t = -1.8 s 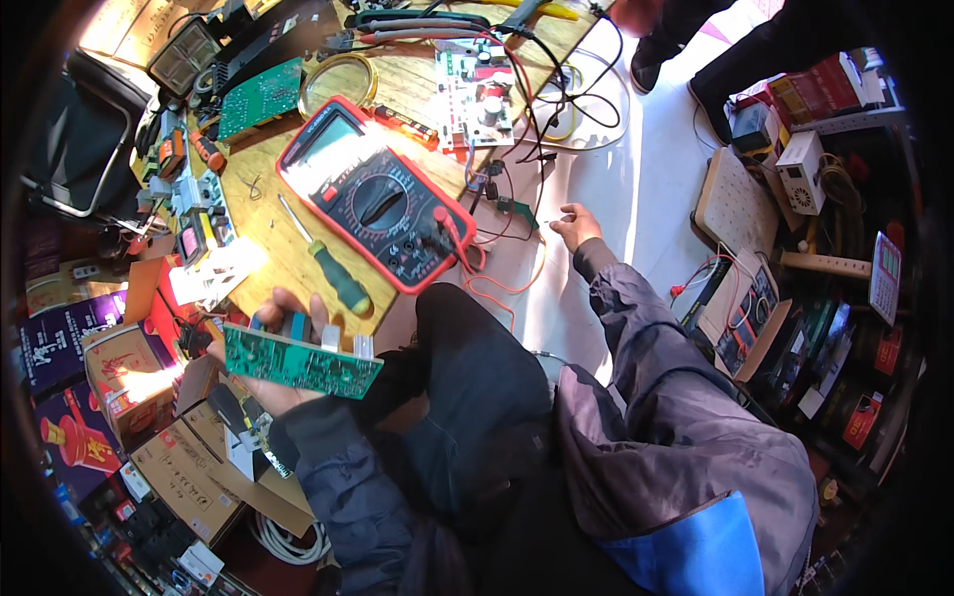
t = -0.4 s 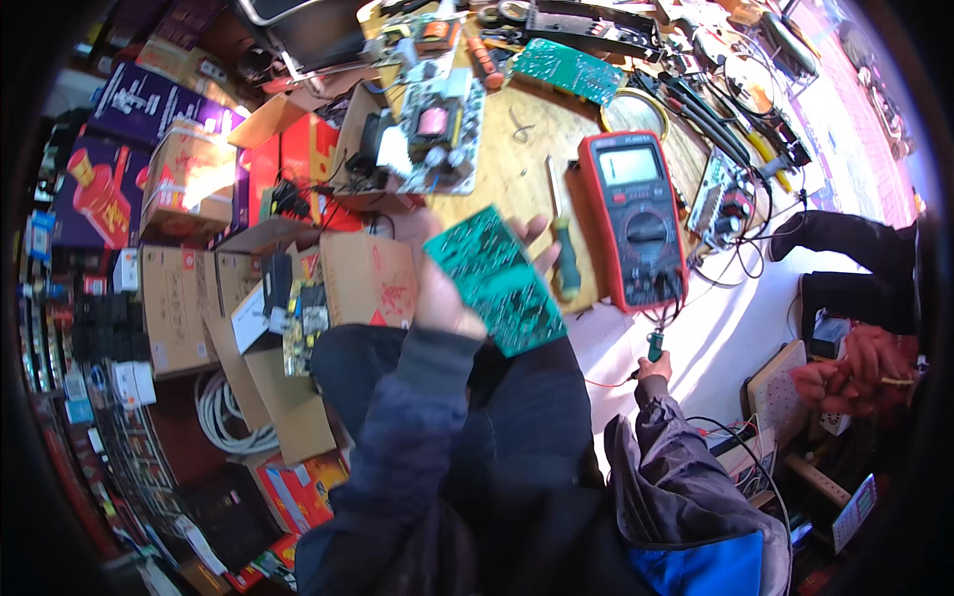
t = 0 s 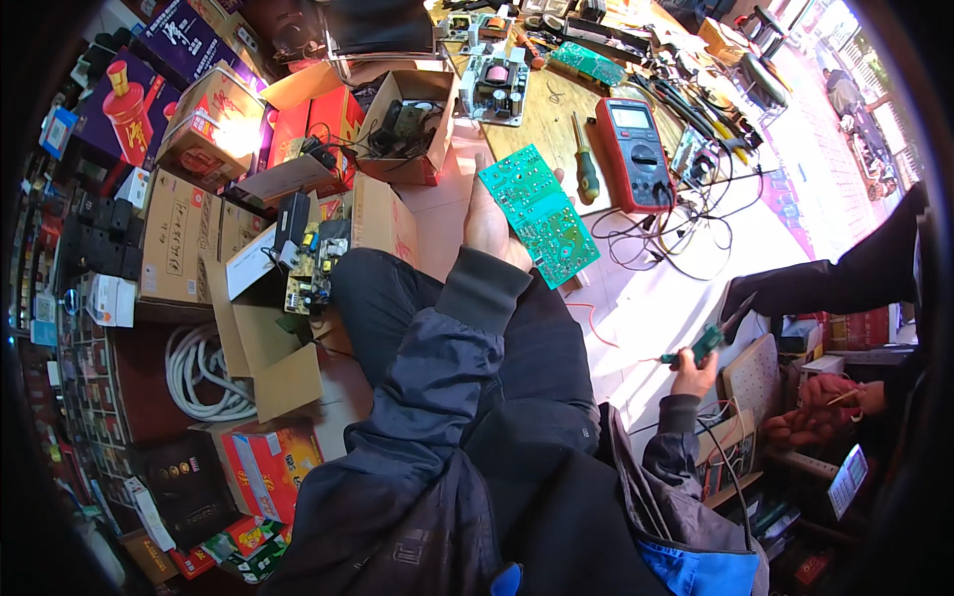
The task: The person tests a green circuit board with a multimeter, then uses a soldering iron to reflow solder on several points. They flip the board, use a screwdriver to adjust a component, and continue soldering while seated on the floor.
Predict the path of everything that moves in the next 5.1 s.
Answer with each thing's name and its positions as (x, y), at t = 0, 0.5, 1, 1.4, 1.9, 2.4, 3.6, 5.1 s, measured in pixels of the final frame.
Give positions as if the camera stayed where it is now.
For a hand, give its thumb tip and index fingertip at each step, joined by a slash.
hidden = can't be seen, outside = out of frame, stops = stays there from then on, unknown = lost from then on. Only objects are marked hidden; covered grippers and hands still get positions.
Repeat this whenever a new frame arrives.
green circuit board: (538, 216) (520, 278) (514, 293) (506, 293) (524, 272) (529, 280) (502, 303) (486, 306)
green-handled soldering iron: (713, 337) (668, 324) (597, 294) (555, 290) (581, 262) (583, 275) (538, 301) (548, 331)
left hand: (477, 155)/(534, 159) (441, 208)/(510, 201) (443, 236)/(503, 232) (440, 243)/(498, 241) (469, 249)/(493, 242) (477, 266)/(510, 248) (459, 264)/(505, 258) (436, 268)/(468, 262)
right hand: (686, 350)/(691, 348) (677, 378)/(690, 353) (574, 349)/(601, 336) (523, 355)/(556, 300) (548, 331)/(577, 270) (546, 347)/(584, 278) (511, 364)/(544, 334) (582, 362)/(603, 358)

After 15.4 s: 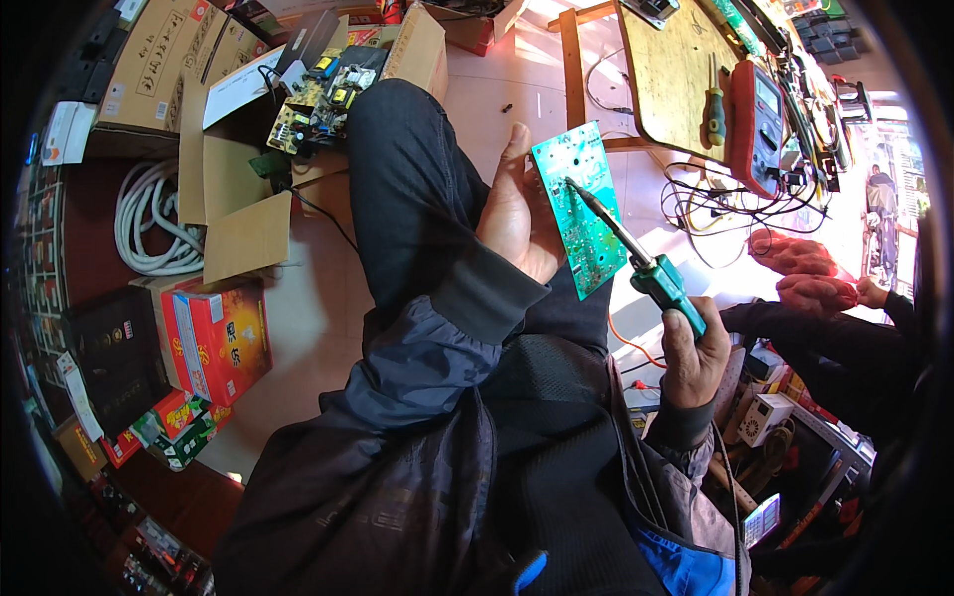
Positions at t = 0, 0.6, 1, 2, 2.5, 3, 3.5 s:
green circuit board: (581, 209) (577, 208) (576, 207) (550, 214) (554, 218) (581, 233) (559, 252)
green-handled soldering iron: (653, 271) (649, 272) (649, 272) (725, 221) (675, 213) (706, 249) (661, 228)
left hand: (513, 129)/(578, 137) (506, 130)/(578, 139) (508, 131)/(573, 140) (496, 125)/(574, 157) (494, 113)/(590, 158) (473, 137)/(569, 170) (512, 202)/(557, 195)
right hand: (668, 313)/(669, 314) (667, 314)/(667, 314) (665, 315)/(665, 316) (659, 282)/(670, 271) (595, 289)/(631, 237) (616, 289)/(648, 248) (598, 275)/(625, 222)

